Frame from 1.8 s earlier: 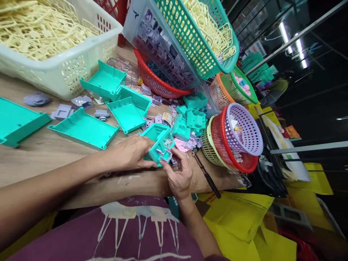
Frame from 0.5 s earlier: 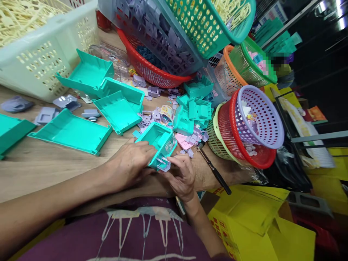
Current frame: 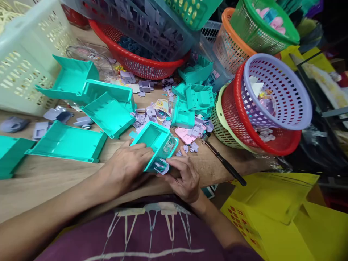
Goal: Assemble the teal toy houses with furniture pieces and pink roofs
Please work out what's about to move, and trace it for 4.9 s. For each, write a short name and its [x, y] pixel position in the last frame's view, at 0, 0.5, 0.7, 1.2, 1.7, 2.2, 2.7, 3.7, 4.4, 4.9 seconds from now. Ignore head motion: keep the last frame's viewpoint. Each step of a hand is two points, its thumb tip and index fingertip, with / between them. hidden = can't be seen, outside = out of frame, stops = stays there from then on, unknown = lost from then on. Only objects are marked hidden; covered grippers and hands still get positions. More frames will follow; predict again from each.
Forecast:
small purple door piece: [161, 166] [163, 167] [169, 165] [163, 169] [159, 176] stops
left hand: [154, 167]/[152, 166] [153, 173]/[153, 170] [161, 171]/[154, 171] [160, 166]/[152, 168] [159, 185]/[151, 170] [158, 177]/[150, 167] [162, 181]/[149, 171] [161, 171]/[151, 171] [160, 173]/[149, 171] [158, 172]/[148, 173]
right hand: [162, 173]/[166, 162] [165, 172]/[166, 161] [167, 171]/[171, 161] [161, 173]/[163, 169] [164, 179]/[163, 161] [163, 177]/[158, 162] stops

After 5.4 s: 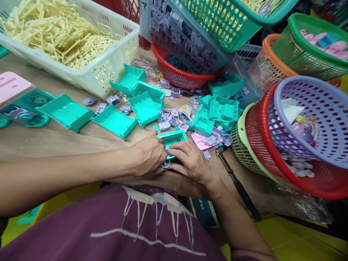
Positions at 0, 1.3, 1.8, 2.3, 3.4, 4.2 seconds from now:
teal toy house body: [173, 141] [168, 152] [162, 153] [156, 154] [166, 142] [172, 138]
small purple door piece: [166, 164] [159, 153] [150, 151] [142, 148] [155, 142] [159, 147]
left hand: [164, 165]/[156, 158] [158, 167]/[149, 155] unknown
right hand: [168, 166]/[167, 153] [175, 126]/[177, 126] [166, 132]/[170, 129] [163, 130]/[167, 129] [166, 149]/[163, 149] [164, 157]/[156, 152]

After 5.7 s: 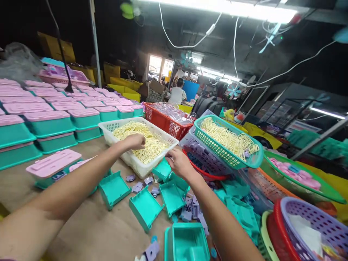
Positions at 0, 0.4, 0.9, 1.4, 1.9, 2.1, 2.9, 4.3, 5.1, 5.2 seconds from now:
yellow furniture parts frame: hidden hidden hidden [162, 142] [182, 159] [192, 175] [218, 209] [243, 223] [197, 238] [202, 246]
yellow furniture parts frame: hidden hidden hidden [132, 129] [166, 155] [177, 161] [211, 201] [223, 183] [197, 231] [201, 240]
left hand: [144, 147]/[143, 147] [154, 149]/[152, 147] [150, 144]/[150, 145] [140, 128]/[134, 132] [172, 152]/[170, 153] [185, 157]/[181, 158] [219, 190]/[223, 192] [220, 178]/[215, 173] [199, 210]/[201, 216] [201, 216]/[203, 218]
right hand: [167, 158]/[165, 159] [162, 143]/[158, 139] [155, 140]/[156, 140] [157, 140]/[159, 141] [183, 152]/[182, 156] [193, 166]/[193, 167] [227, 187]/[209, 191] [249, 232]/[246, 221] [196, 243]/[203, 218] [200, 251]/[204, 227]

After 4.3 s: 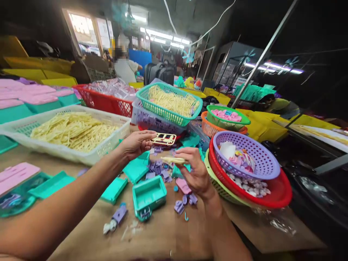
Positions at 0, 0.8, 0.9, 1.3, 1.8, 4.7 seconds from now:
yellow furniture parts frame: [173, 159] [145, 186] [149, 189] [166, 186] [178, 182] [167, 191]
yellow furniture parts frame: [164, 138] [145, 182] [149, 186] [166, 184] [178, 180] [167, 190]
left hand: [159, 136]/[157, 133] [142, 166]/[150, 171] [144, 170]/[152, 171] [158, 161]/[169, 169] [190, 163]/[197, 154] [193, 151]/[193, 147]
right hand: [178, 163]/[174, 157] [147, 190]/[147, 171] [151, 193]/[148, 177] [157, 192]/[159, 180] [169, 186]/[170, 179] [165, 192]/[164, 184]

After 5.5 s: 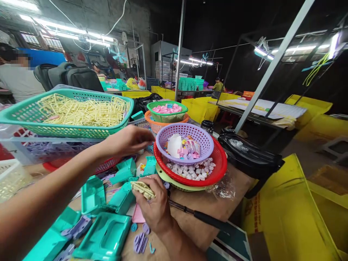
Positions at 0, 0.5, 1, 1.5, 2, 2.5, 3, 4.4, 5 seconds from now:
teal toy house body: [104, 236] [104, 236] [104, 236] [104, 236] [104, 236] [104, 236] outside outside outside
yellow furniture parts frame: [142, 190] [135, 198] [124, 206] [133, 200] [120, 233] outside outside outside outside
yellow furniture parts frame: [143, 187] [134, 195] [124, 204] [133, 198] [119, 229] outside outside outside outside
small sticker packet: hidden [175, 151] [175, 147] [169, 132] [111, 216] hidden hidden hidden hidden
left hand: [155, 147]/[158, 147] [169, 152]/[171, 150] [172, 152]/[168, 152] [172, 135]/[167, 137] [104, 217]/[117, 197] outside outside outside outside
right hand: [135, 192]/[135, 185] [128, 202]/[131, 185] [120, 211]/[121, 195] [119, 210]/[129, 186] [106, 250]/[116, 223] outside outside outside outside

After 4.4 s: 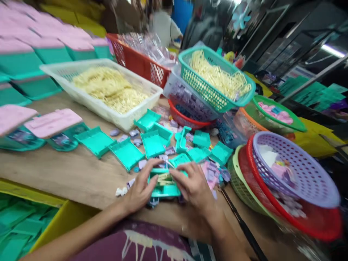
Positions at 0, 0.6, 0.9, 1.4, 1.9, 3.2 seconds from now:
teal toy house body: [164, 185] [162, 185] [165, 183] [179, 177] [179, 178] [174, 187]
small purple door piece: [154, 202] [154, 200] [154, 196] [165, 187] stops
yellow furniture parts frame: [165, 179] [164, 179] [165, 177] [177, 172] [178, 173] hidden
yellow furniture parts frame: [165, 178] [164, 178] [166, 175] [178, 171] [178, 171] hidden
pink roof: [210, 175] [210, 175] [210, 175] [210, 170] [219, 176] [180, 173]
left hand: [159, 176]/[165, 159] [161, 175]/[170, 167] [162, 169]/[170, 166] [171, 164]/[179, 162] [172, 165]/[179, 161] [174, 165]/[177, 153]
right hand: [176, 178]/[170, 172] [170, 190]/[168, 181] [172, 192]/[171, 179] [209, 185]/[206, 181] [221, 182]/[220, 173] [181, 186]/[190, 162]

